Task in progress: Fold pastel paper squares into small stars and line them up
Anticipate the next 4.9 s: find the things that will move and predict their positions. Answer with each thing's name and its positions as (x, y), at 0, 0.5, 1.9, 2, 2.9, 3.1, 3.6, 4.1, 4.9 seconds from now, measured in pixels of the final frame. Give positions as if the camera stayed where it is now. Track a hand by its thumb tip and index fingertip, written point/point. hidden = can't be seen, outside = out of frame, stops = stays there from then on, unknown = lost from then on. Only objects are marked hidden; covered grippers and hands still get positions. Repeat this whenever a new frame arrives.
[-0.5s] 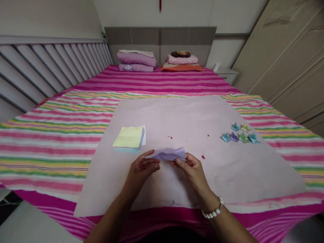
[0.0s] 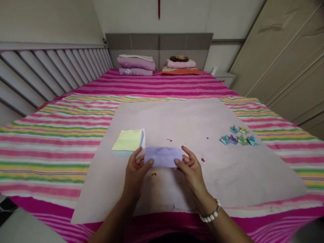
lavender paper square: (163, 157) (156, 160) (160, 164) (159, 164) (158, 161) (159, 160) (159, 161) (163, 161) (164, 159)
left hand: (152, 159)/(144, 150) (155, 156)/(154, 152) (163, 165)/(165, 162) (163, 164)/(167, 163) (161, 166)/(165, 166) (161, 165)/(166, 168) (165, 170)/(164, 176) (165, 169)/(153, 167) (163, 172)/(159, 158)
right hand: (175, 158)/(181, 148) (181, 160)/(177, 148) (174, 177)/(170, 175) (174, 178)/(170, 176) (171, 173)/(170, 172) (171, 167)/(172, 166) (167, 166)/(168, 157) (169, 163)/(171, 148) (170, 166)/(170, 153)

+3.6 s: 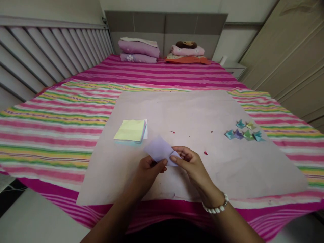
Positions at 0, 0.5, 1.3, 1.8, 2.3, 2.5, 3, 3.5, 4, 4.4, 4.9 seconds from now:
lavender paper square: (162, 151) (166, 151) (167, 150) (166, 153) (165, 161) (166, 164) (168, 166) (164, 160) (166, 164) (165, 167) (168, 158)
left hand: (168, 160)/(167, 166) (168, 159)/(156, 157) (166, 162)/(162, 149) (160, 153)/(144, 134) (162, 159)/(162, 162) (160, 160)/(164, 155) (158, 166)/(165, 162) (155, 151)/(154, 151) (162, 163)/(162, 157) (161, 159)/(160, 162) (165, 162)/(164, 155)
right hand: (171, 157)/(172, 148) (173, 154)/(175, 140) (174, 157)/(174, 145) (173, 159)/(174, 141) (171, 163)/(169, 148) (171, 162)/(169, 152) (172, 160)/(171, 156) (172, 161)/(171, 147) (171, 161)/(169, 155) (169, 163)/(167, 158) (172, 155)/(175, 155)

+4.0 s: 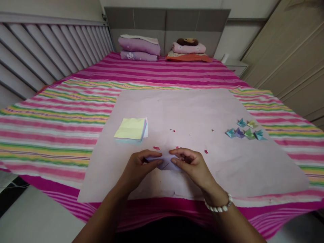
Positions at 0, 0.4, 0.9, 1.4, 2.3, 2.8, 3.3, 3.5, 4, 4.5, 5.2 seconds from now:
lavender paper square: (166, 162) (165, 165) (169, 157) (166, 157) (167, 151) (168, 158) (168, 164) (167, 157) (168, 158) (165, 160) (168, 155)
left hand: (162, 161)/(162, 156) (161, 158)/(161, 161) (165, 161)/(165, 154) (162, 154)/(162, 152) (155, 148)/(155, 148) (163, 159)/(164, 159) (164, 161)/(167, 161) (156, 149)/(165, 155) (167, 157)/(167, 148) (165, 157)/(157, 142) (163, 157)/(163, 150)
right hand: (172, 160)/(170, 153) (169, 162)/(168, 156) (172, 153)/(175, 154) (177, 152)/(171, 149) (172, 156)/(174, 141) (180, 151)/(175, 140) (170, 158)/(167, 160) (170, 156)/(171, 162) (169, 156)/(169, 162) (172, 171)/(166, 158) (168, 162)/(173, 160)

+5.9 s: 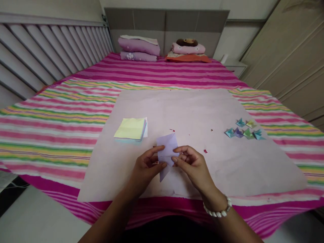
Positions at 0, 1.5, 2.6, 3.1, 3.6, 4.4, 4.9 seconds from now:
lavender paper square: (167, 154) (169, 161) (172, 162) (172, 168) (170, 156) (165, 151) (167, 150)
left hand: (167, 164)/(163, 147) (168, 162)/(169, 163) (168, 163)/(171, 167) (169, 167)/(166, 173) (165, 157)/(165, 148) (164, 155)/(161, 159) (162, 153)/(161, 159)
right hand: (173, 158)/(175, 151) (176, 148)/(177, 156) (174, 159)/(176, 159) (172, 156)/(172, 156) (171, 158)/(177, 160) (166, 160)/(172, 167) (170, 156)/(174, 166)

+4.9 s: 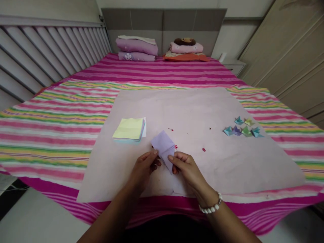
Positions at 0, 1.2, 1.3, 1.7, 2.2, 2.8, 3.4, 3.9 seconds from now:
left hand: (160, 152)/(160, 158) (162, 154)/(162, 158) (161, 153)/(161, 157) (160, 153)/(158, 155) (161, 155)/(161, 154) (164, 156)/(165, 152) (165, 158)/(164, 154) (166, 159)/(153, 161)
right hand: (168, 155)/(172, 165) (171, 155)/(168, 146) (172, 155)/(170, 144) (179, 164)/(171, 155) (177, 166)/(170, 164) (174, 156)/(178, 161) (175, 155)/(180, 151) (171, 157)/(172, 146)

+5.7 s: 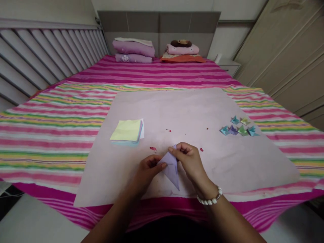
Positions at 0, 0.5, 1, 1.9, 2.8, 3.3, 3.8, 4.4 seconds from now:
lavender paper square: (171, 165) (163, 164) (163, 164) (168, 161) (168, 162) (168, 162) (168, 160) (162, 154)
left hand: (166, 164)/(166, 163) (161, 159)/(163, 160) (162, 160)/(163, 160) (165, 159)/(160, 152) (167, 161)/(169, 157) (166, 161)/(166, 155) (165, 160)/(163, 154) unknown
right hand: (169, 147)/(174, 154) (173, 152)/(172, 159) (167, 158)/(168, 160) (165, 161)/(171, 160) (169, 154)/(169, 158) (168, 157)/(170, 157) (166, 160)/(170, 154) (167, 157)/(163, 146)

